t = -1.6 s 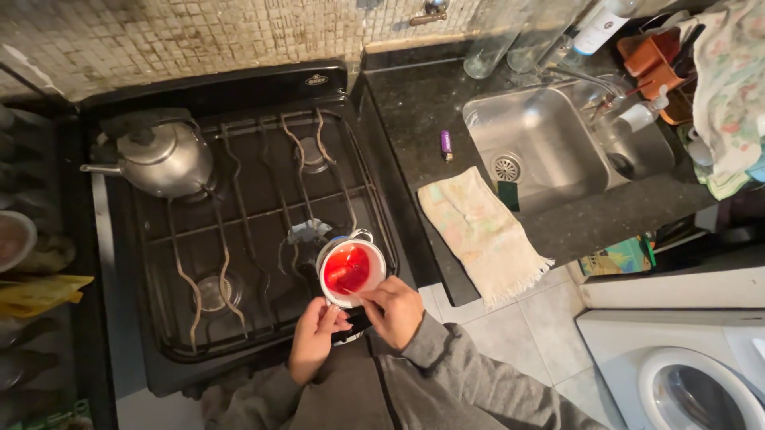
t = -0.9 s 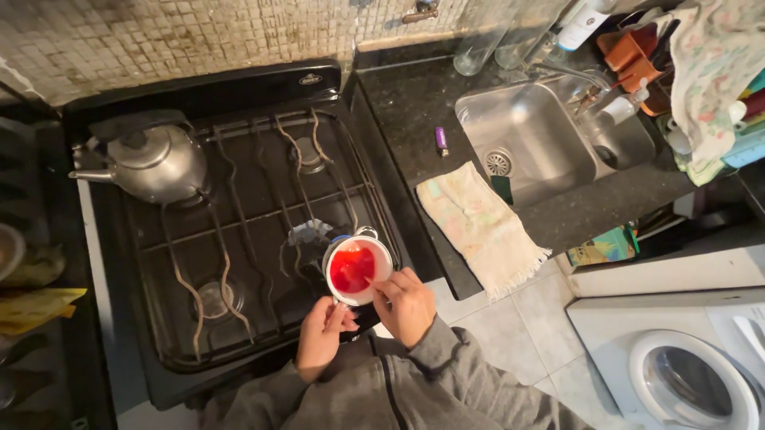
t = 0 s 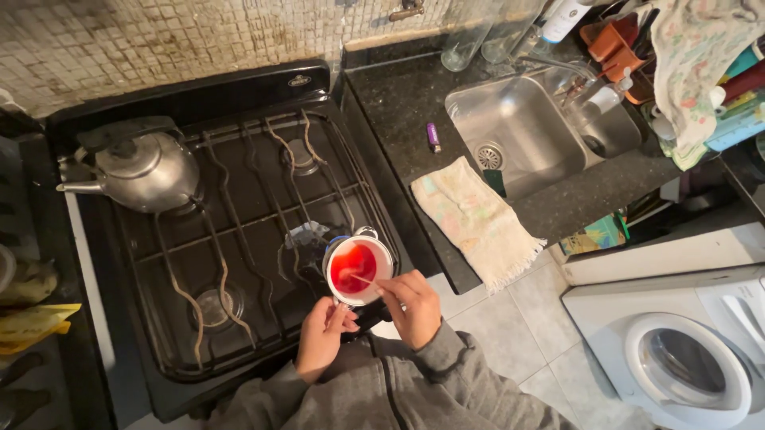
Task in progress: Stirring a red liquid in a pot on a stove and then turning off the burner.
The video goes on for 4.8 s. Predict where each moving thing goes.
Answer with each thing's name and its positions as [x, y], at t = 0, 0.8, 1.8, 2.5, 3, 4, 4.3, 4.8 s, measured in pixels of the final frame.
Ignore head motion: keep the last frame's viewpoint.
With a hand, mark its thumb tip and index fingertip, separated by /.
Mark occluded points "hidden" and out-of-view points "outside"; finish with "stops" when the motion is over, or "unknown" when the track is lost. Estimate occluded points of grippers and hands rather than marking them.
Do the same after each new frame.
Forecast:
wooden stirring stick: [365, 281] [357, 265] [370, 285] [378, 271] [379, 263] [372, 263] stops
right hand: [382, 292]/[378, 282] [373, 273]/[365, 265] [378, 291]/[372, 285] [386, 282]/[381, 276] [388, 277]/[383, 270] [385, 272]/[383, 266] [382, 271]/[377, 262] [382, 271]/[375, 262]

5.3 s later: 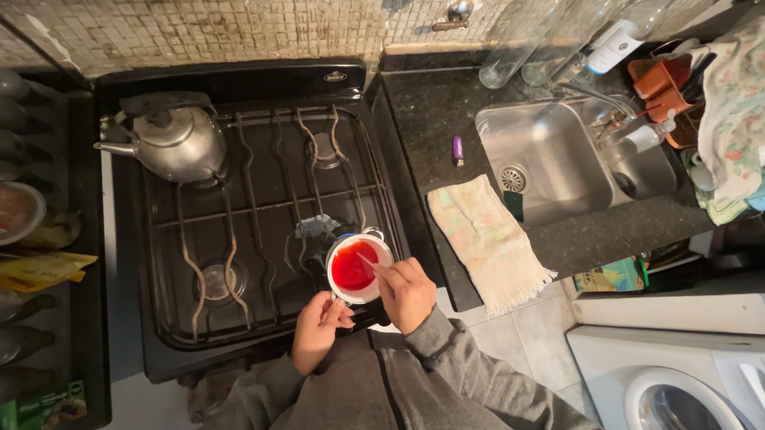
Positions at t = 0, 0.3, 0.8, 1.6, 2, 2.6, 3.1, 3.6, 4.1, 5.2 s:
right hand: [381, 277]/[377, 266] [381, 285]/[373, 273] [378, 284]/[371, 272] [376, 277]/[370, 265] [375, 277]/[369, 266] [378, 275]/[372, 263] [376, 274]/[370, 263] [374, 280]/[367, 270] [369, 283]/[361, 270] [374, 276]/[365, 263]

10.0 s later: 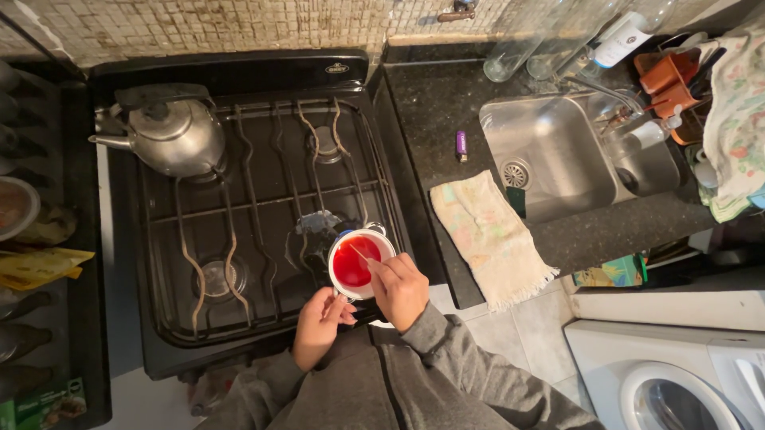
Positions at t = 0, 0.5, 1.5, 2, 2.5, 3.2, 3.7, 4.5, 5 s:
wooden stirring stick: [361, 254] [360, 254] [356, 264] [372, 257] [363, 261] [370, 270] [376, 275] [369, 279] [369, 279]
right hand: [374, 271]/[369, 261] [374, 273]/[368, 262] [369, 280]/[362, 270] [382, 272]/[377, 263] [375, 278]/[369, 269] [385, 278]/[381, 271] [386, 284]/[383, 276] [385, 286]/[378, 282] [385, 288]/[379, 282]

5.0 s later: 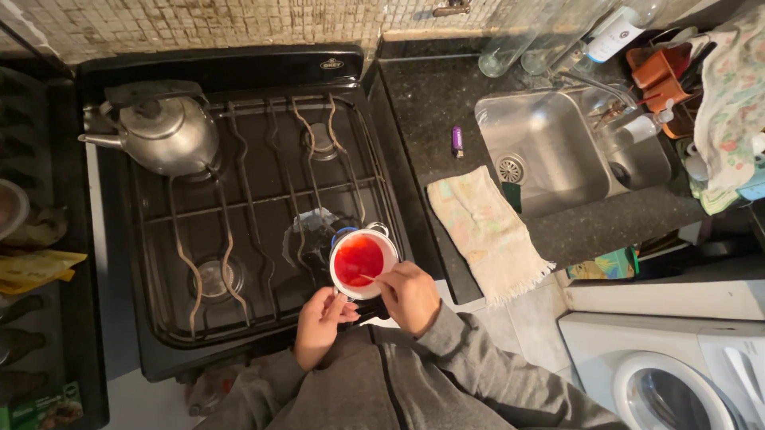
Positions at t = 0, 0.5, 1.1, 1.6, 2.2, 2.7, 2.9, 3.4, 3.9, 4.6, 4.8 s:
wooden stirring stick: [369, 277] [383, 256] [369, 263] [355, 275] [377, 286] [372, 264] [375, 264] [366, 281] [361, 258] [382, 260] [375, 274]
right hand: [385, 286]/[379, 281] [393, 265]/[387, 258] [387, 272]/[380, 266] [371, 281]/[366, 276] [395, 288]/[389, 283] [393, 274]/[387, 269] [394, 274]/[387, 266] [380, 286]/[376, 281] [383, 270]/[372, 260] [398, 268]/[393, 264] [394, 284]/[386, 275]

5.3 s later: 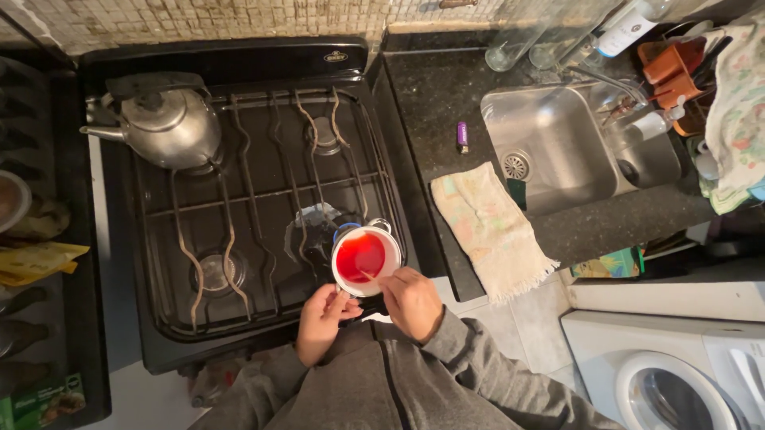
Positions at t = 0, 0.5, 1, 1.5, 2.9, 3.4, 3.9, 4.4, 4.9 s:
wooden stirring stick: [372, 277] [366, 275] [380, 260] [359, 280] [380, 271] [378, 262] [376, 262] [371, 260] [369, 257]
right hand: [387, 290]/[382, 284] [386, 283]/[383, 281] [394, 268]/[390, 263] [373, 291]/[370, 286] [394, 276]/[393, 269] [393, 269]/[388, 260] [392, 271]/[386, 263] [393, 272]/[383, 264] [389, 269]/[378, 261]

